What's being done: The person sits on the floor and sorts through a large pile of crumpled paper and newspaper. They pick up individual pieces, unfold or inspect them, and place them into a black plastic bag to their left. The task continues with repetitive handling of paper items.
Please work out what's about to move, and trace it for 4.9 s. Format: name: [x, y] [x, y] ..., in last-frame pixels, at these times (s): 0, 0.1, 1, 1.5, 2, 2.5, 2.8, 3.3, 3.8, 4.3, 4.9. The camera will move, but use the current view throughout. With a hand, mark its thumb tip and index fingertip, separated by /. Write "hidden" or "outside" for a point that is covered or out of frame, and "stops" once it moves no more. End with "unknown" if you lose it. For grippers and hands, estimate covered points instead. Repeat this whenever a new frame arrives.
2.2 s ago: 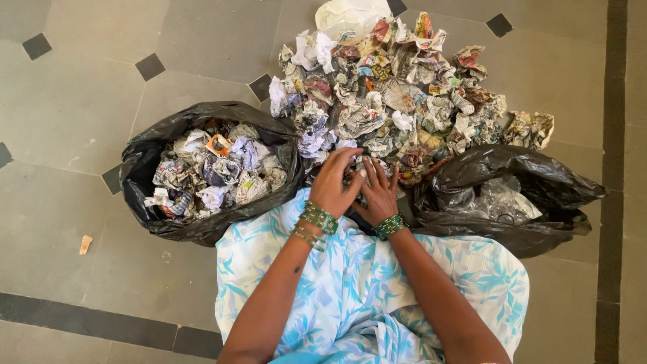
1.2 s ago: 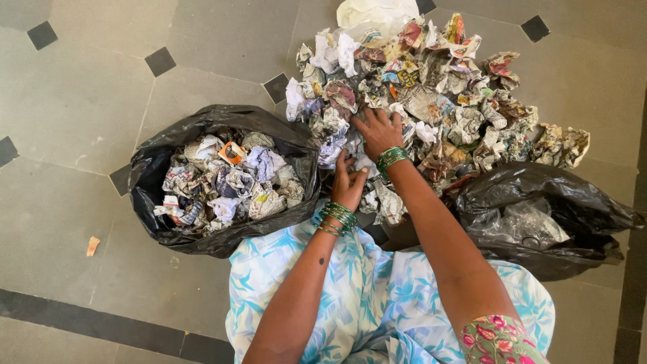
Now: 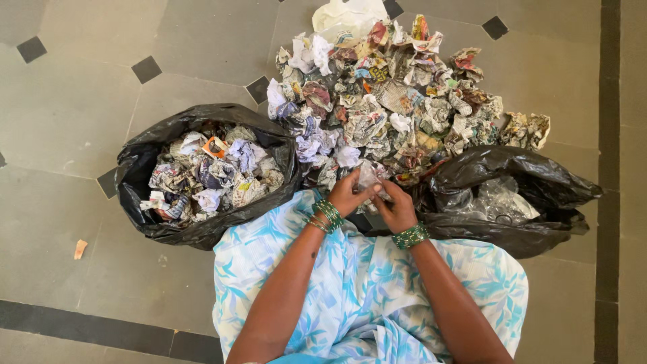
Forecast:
left hand: [377, 188]/[372, 178] [374, 186]/[368, 180] [374, 197]/[371, 161] [362, 184]/[371, 172] [365, 178]/[364, 173] [367, 182]/[366, 176] [373, 192]/[374, 176] [376, 203]/[371, 165] [369, 184]/[368, 169] [370, 185]/[371, 175] [367, 181]/[367, 171]
right hand: [374, 196]/[378, 178] [368, 198]/[377, 175] [368, 198]/[371, 171] [373, 186]/[374, 189] [380, 183]/[377, 172] [376, 187]/[373, 168] [382, 182]/[377, 174] [379, 183]/[377, 167] [379, 183]/[370, 172] [375, 182]/[374, 167] [368, 194]/[369, 161]

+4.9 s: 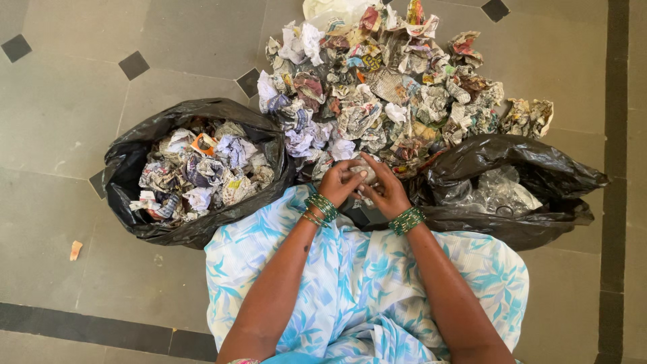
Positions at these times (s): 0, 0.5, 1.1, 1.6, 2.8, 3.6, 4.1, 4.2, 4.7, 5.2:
clear crumpled plastic wrapper: [364, 174] [364, 179] [363, 179] [466, 178] [497, 191] stops
small clear plastic pouch: hidden hidden hidden hidden [375, 99] [363, 78] [382, 158] [380, 165] [359, 179] [353, 180]
left hand: [362, 175]/[362, 165] [367, 179]/[368, 167] [364, 178]/[363, 166] [412, 207]/[416, 183] [346, 160]/[345, 148] [352, 162]/[351, 152] [354, 162]/[356, 153] [354, 167]/[359, 160] [362, 190]/[363, 165] [354, 182]/[346, 163]
right hand: [363, 189]/[363, 155] [369, 183]/[365, 171] [368, 182]/[363, 167] [467, 181]/[477, 162] [378, 104]/[371, 94] [369, 103]/[369, 99] [395, 168]/[398, 159] [394, 175]/[400, 159] [375, 199]/[367, 190] [361, 191]/[363, 176]

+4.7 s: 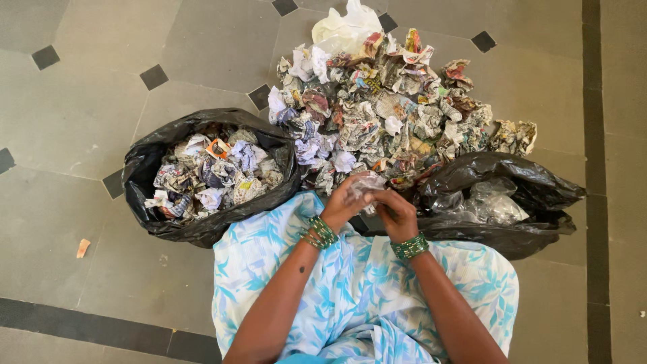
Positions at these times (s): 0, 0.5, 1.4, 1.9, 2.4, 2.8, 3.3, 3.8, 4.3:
left hand: [369, 196]/[369, 174] [360, 190]/[353, 172] [371, 195]/[365, 178] [371, 198]/[370, 179] [364, 189]/[362, 179] [366, 192]/[362, 185] [362, 190]/[364, 187] [359, 189]/[363, 184] [364, 188]/[369, 182]
right hand: [380, 205]/[373, 197] [367, 198]/[369, 183] [369, 201]/[369, 185] [376, 190]/[374, 196] [374, 191]/[370, 177] [373, 192]/[369, 189] [379, 194]/[373, 194] [374, 190]/[365, 190] [373, 190]/[374, 185]

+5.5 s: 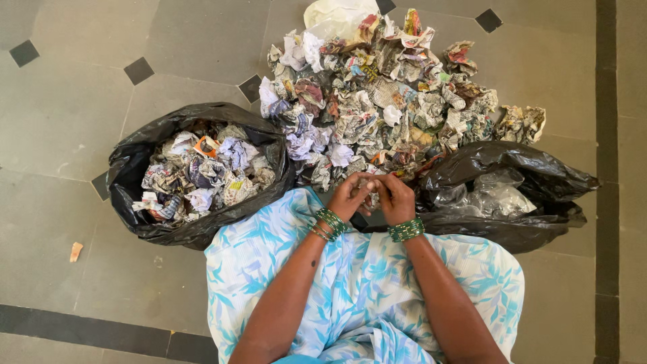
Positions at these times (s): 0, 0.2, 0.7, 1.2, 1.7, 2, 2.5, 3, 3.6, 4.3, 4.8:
small clear plastic pouch: [370, 190] [370, 189] [372, 185] [484, 187] stops
orange and white paper scrap: [377, 158] [377, 158] [377, 158] [377, 158] [377, 158] [377, 158] [379, 162] [378, 170] [365, 167] [362, 187] [308, 174]
left hand: [371, 185]/[374, 180] [366, 183]/[369, 187] [367, 178]/[373, 184] [392, 215]/[400, 204] [371, 188]/[371, 179] [364, 185]/[363, 174] [366, 185]/[366, 174] [365, 186]/[366, 176] [365, 180]/[352, 154] [366, 190]/[360, 188] [310, 181]/[310, 169]
right hand: [376, 181]/[373, 177] [375, 181]/[372, 179] [379, 183]/[377, 175] [518, 211]/[516, 187] [489, 183]/[485, 168] [387, 168]/[378, 154] [386, 171]/[380, 157] [381, 180]/[375, 160] [375, 182]/[374, 157] [368, 194]/[372, 183] [371, 204]/[382, 176]

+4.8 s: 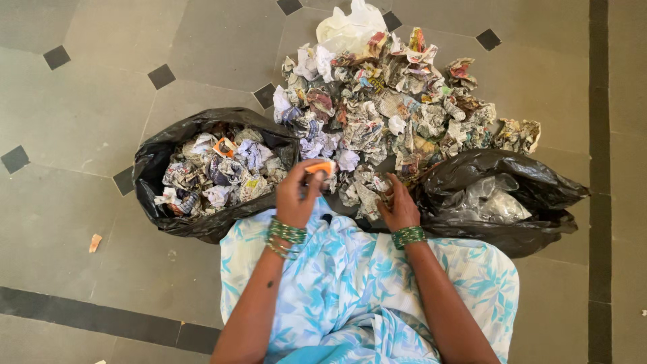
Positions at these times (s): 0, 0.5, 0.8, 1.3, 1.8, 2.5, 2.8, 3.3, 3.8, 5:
orange and white paper scrap: [319, 168] [240, 167] [244, 161] [245, 156] stops
crumpled newspaper piece with red and yellow print: [369, 205] [369, 204] [365, 190] [368, 189] [372, 194] [370, 183] [370, 179] [373, 181] [372, 176] [363, 177]
left hand: [321, 174]/[321, 163] [241, 176]/[233, 164] [244, 169]/[236, 155] [276, 159]/[266, 144] [371, 206]/[370, 184] [361, 185]/[361, 181] [359, 184]/[364, 182] [362, 185]/[365, 186] [353, 178]/[360, 178] [343, 172]/[343, 174]
right hand: [376, 203]/[387, 176] [365, 222]/[377, 181] [360, 202]/[374, 167] [367, 187]/[388, 158] [380, 189]/[384, 171] [376, 190]/[381, 185] [374, 189]/[376, 181] [367, 197]/[376, 185] [382, 186]/[386, 176] [375, 192]/[383, 179]

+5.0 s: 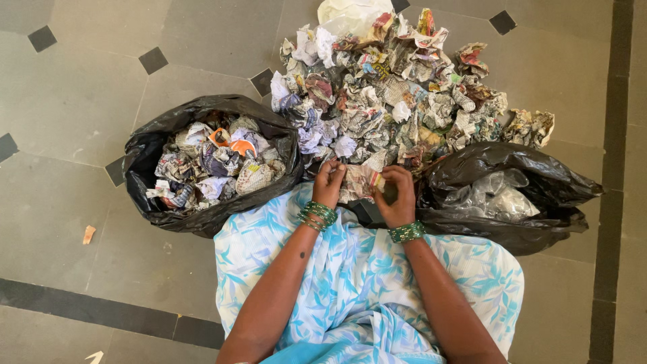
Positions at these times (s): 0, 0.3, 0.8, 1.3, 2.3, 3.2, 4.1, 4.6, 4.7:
left hand: [343, 168]/[344, 169] [350, 168]/[346, 169] [350, 174]/[348, 164] [338, 165]/[328, 159] [362, 184]/[355, 166] [353, 182]/[349, 170] [361, 191]/[364, 179] [363, 189]/[360, 180] [360, 187]/[358, 182]
right hand: [376, 190]/[385, 177] [361, 200]/[368, 185] [388, 179]/[392, 180] [402, 173]/[411, 175] [366, 198]/[371, 165] [357, 204]/[362, 187] [366, 194]/[372, 182] [371, 194]/[370, 184] [364, 200]/[365, 181]

